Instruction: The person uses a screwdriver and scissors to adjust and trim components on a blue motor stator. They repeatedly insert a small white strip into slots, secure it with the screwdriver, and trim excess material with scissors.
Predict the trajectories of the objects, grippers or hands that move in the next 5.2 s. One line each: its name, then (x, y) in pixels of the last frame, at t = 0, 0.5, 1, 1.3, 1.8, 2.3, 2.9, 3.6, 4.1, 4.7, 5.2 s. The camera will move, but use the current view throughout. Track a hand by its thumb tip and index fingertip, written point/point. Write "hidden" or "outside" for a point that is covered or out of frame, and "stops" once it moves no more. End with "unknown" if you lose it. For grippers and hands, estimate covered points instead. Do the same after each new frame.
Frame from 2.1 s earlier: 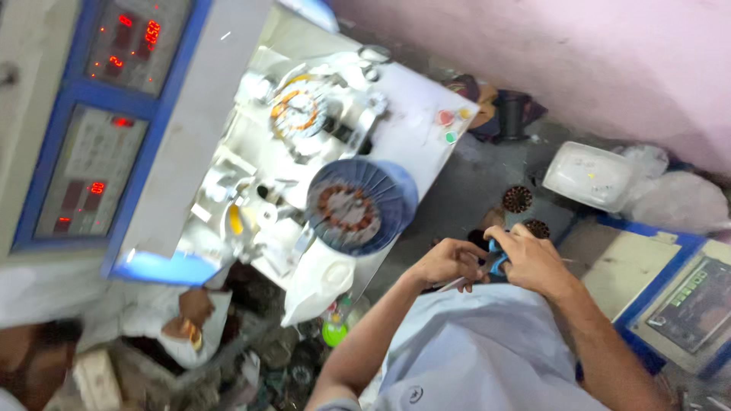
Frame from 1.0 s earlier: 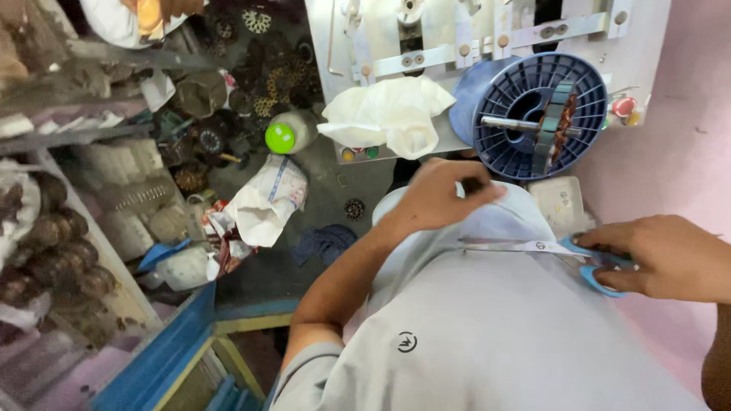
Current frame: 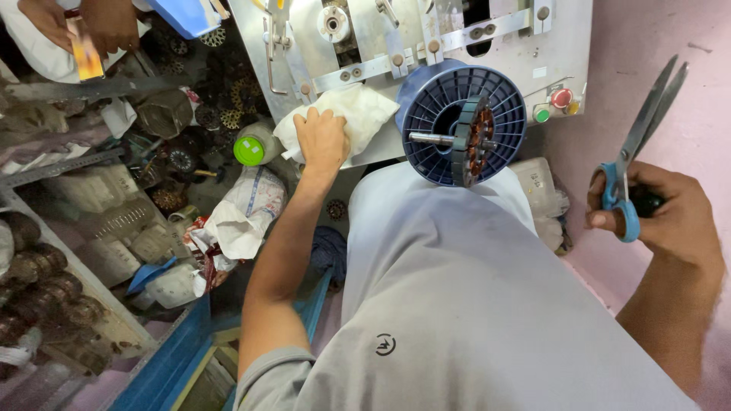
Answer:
blue-handled scissors: (625, 162) (627, 148) (612, 170) (576, 205) (513, 206) (495, 215) (562, 175) hidden hidden hidden hidden
green-handled screwdriver: (645, 201) (649, 195) (628, 217) (587, 248) (536, 257) (516, 269) (526, 248) (541, 219) (503, 237) (495, 219) (507, 219)
small white insulation strip: hidden hidden (333, 132) (402, 113) (456, 98) (475, 116) (465, 131) (458, 181) (458, 183) (452, 176) (467, 189)
left hand: (341, 128)/(341, 125) (344, 143)/(342, 143) (351, 128)/(346, 126) (391, 126)/(389, 115) (444, 104)/(454, 84) (471, 126)/(474, 110) (461, 141)/(460, 123) (442, 178)/(452, 169) (449, 182)/(456, 175) (444, 168)/(448, 164) (456, 193)/(462, 181)
right hand: (591, 222)/(597, 192) (589, 208)/(601, 184) (573, 223)/(585, 200) (547, 273)/(543, 214) (484, 260)/(493, 227) (465, 268)/(480, 235) (527, 196)/(548, 183) (501, 186)/(512, 177) (462, 185)/(471, 184) (464, 179)/(471, 175) (471, 186)/(478, 178)

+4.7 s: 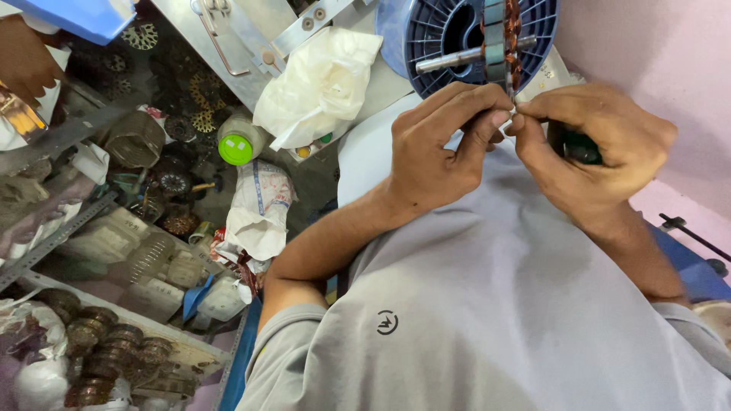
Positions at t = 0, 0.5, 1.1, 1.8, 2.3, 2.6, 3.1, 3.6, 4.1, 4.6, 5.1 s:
green-handled screwdriver: (580, 148) (597, 144) (601, 164) (599, 119) (579, 112) (574, 112) (588, 67) (632, 13) (618, 4) (625, 22) (651, 98)
blue motor stator with copper windings and shaft: (500, 48) (500, 48) (500, 48) (508, 57) (505, 66) (508, 63) (508, 65) (504, 61) (500, 58) (509, 44) (528, 54)
small white insulation strip: (512, 113) (535, 123) (529, 119) (534, 79) (525, 60) (521, 55) (523, 62) (531, 60) (530, 60) hidden hidden
left hand: (501, 107)/(505, 101) (523, 132)/(526, 115) (515, 125)/(523, 109) (496, 108)/(498, 66) (493, 76)/(510, 27) (494, 72)/(512, 25) (492, 53)/(511, 24) (492, 72)/(509, 11) (485, 71)/(499, 6) (504, 107)/outside (512, 83)/(523, 6)
right hand: (526, 112)/(537, 105) (535, 117)/(547, 106) (537, 119)/(548, 109) (540, 95)/(552, 81) (530, 74)/(540, 64) (532, 73)/(534, 65) (530, 69)/(536, 56) (541, 50)/(541, 47) (526, 47)/(541, 38) (581, 23)/(603, 13) (604, 87)/(653, 68)

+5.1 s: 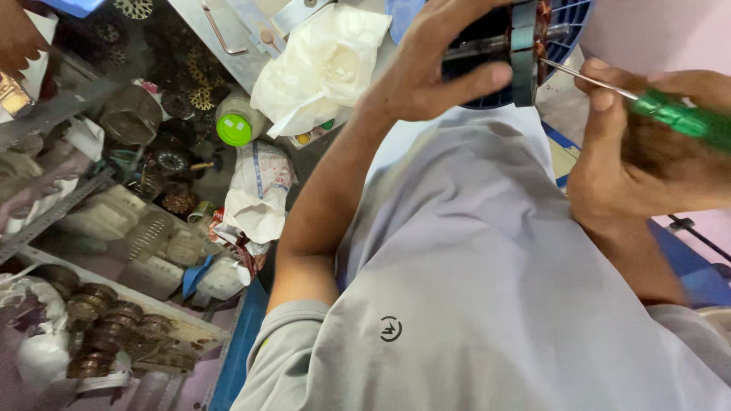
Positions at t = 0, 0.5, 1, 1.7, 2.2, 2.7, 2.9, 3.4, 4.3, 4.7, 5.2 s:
blue-handled scissors: hidden hidden hidden outside hidden hidden hidden hidden outside (577, 11) (579, 78)
green-handled screwdriver: (653, 105) (661, 113) (711, 71) outside outside outside outside outside hidden hidden (605, 83)
blue motor stator with copper windings and shaft: (527, 48) (548, 50) (558, 44) (565, 33) (551, 44) (537, 48) (537, 46) (537, 46) (558, 62) stops
left hand: (507, 80)/outside (545, 58)/(572, 4) (552, 55)/(590, 6) (563, 46)/(585, 6) (545, 48)/(567, 3) (533, 54)/(552, 10) (531, 52)/(551, 11) (535, 50)/(550, 12) (375, 70)/(377, 52) (342, 84)/(343, 75) (345, 98)/(357, 81)
right hand: (604, 91)/(659, 72) (605, 91)/(694, 152) (646, 54)/(721, 53) (663, 1)/outside (638, 1)/outside (610, 1)/outside (613, 4)/outside outside outside outside (580, 66)/(587, 56)

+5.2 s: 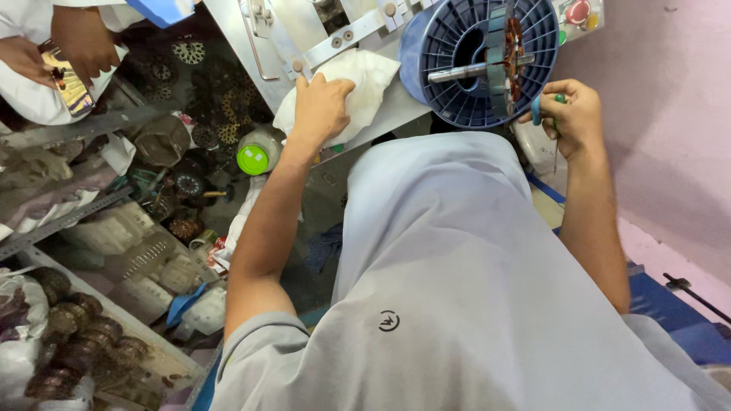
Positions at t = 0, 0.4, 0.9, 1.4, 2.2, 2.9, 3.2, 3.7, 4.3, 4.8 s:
blue-handled scissors: (537, 107) (550, 88) (576, 45) (683, 11) (526, 167) (529, 170) (564, 136) (498, 59) stops
green-handled screwdriver: (559, 112) (564, 130) (598, 93) (675, 60) (548, 216) (555, 219) (580, 180) (563, 145) (510, 155) (517, 143)
small white insulation strip: hidden hidden hidden hidden (524, 61) (510, 64) (494, 68) (474, 119) (474, 110) (473, 109)
left hand: (338, 104)/(350, 92) (345, 91)/(348, 91) (351, 105)/(351, 100) (398, 57)/(406, 37) (517, 73)/(514, 61) (502, 72)/(498, 67) (488, 81)/(484, 66) (457, 124)/(465, 117) (470, 116)/(472, 99) (463, 109)/(468, 95)
right hand: (537, 97)/(542, 91) (545, 108)/(549, 102) (577, 77)/(577, 69) (716, 79)/(632, 55) (498, 223)/(509, 194) (502, 223)/(516, 202) (530, 172)/(554, 156) (495, 132)/(506, 104) (487, 110)/(488, 114) (491, 113)/(490, 103)

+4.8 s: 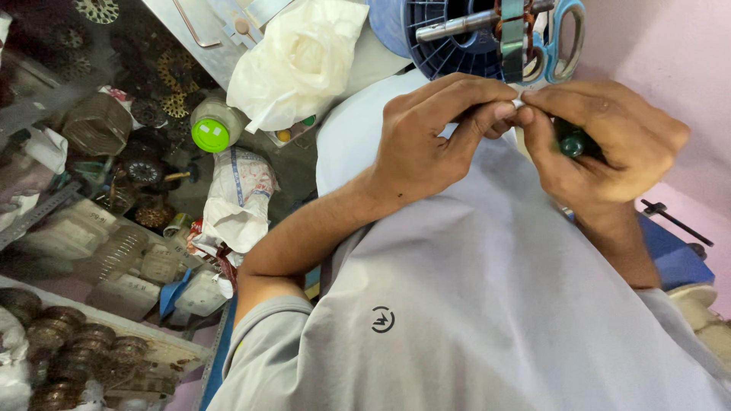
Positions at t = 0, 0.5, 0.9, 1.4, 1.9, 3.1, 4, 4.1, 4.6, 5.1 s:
green-handled screwdriver: (573, 144) (591, 123) (578, 148) (562, 149) (601, 100) (576, 107) (645, 2) outside (608, 9) (604, 19)
blue motor stator with copper windings and shaft: (515, 23) (515, 23) (515, 23) (515, 23) (518, 62) hidden (537, 53) (534, 52) (519, 52) (535, 44)
small white insulation strip: (517, 103) (528, 109) (519, 110) (514, 105) (537, 78) hidden hidden hidden hidden hidden
left hand: (506, 105)/(513, 87) (514, 123)/(521, 97) (509, 118)/(509, 104) (502, 106)/(504, 93) (492, 99)/(496, 64) unknown
right hand: (536, 103)/(539, 94) (533, 100)/(551, 88) (529, 105)/(538, 102) (530, 106)/(534, 102) (538, 94)/(553, 77) (550, 100)/(554, 85) (561, 40)/(562, 44) (558, 40)/(562, 44) (532, 45)/(539, 38) (547, 41)/(549, 41)

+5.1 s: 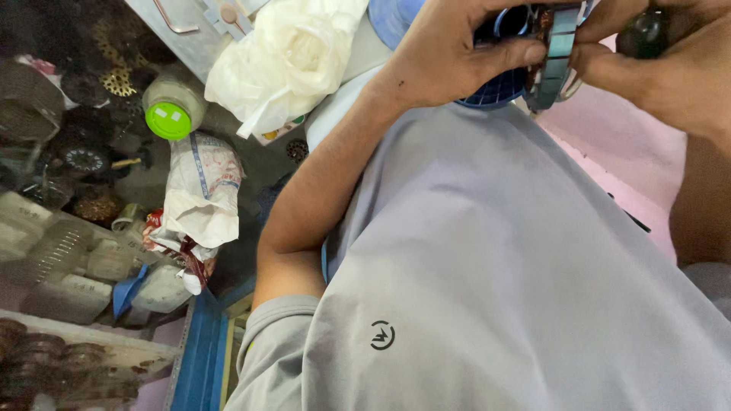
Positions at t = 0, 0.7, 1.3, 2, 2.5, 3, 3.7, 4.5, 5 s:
green-handled screwdriver: (644, 34) (652, 27) (680, 6) (665, 32) (640, 65) (683, 27) (660, 296) outside (698, 152)
blue motor stator with copper windings and shaft: (556, 50) (556, 51) (571, 46) (563, 60) (567, 54) (566, 53) (580, 27) (631, 43) (609, 41)
left hand: (542, 57)/outside (534, 79)/outside (544, 73)/outside (534, 91)/(583, 10) (533, 82)/(589, 9) (543, 91)/outside (566, 113)/outside (613, 83)/outside (604, 49)/outside
right hand: (581, 50)/(584, 50) (574, 47)/(576, 46) (591, 41)/(597, 44) (577, 62)/(591, 56) (589, 66)/(613, 60) (594, 47)/(606, 59) (613, 181)/(639, 168) outside (640, 110)/outside

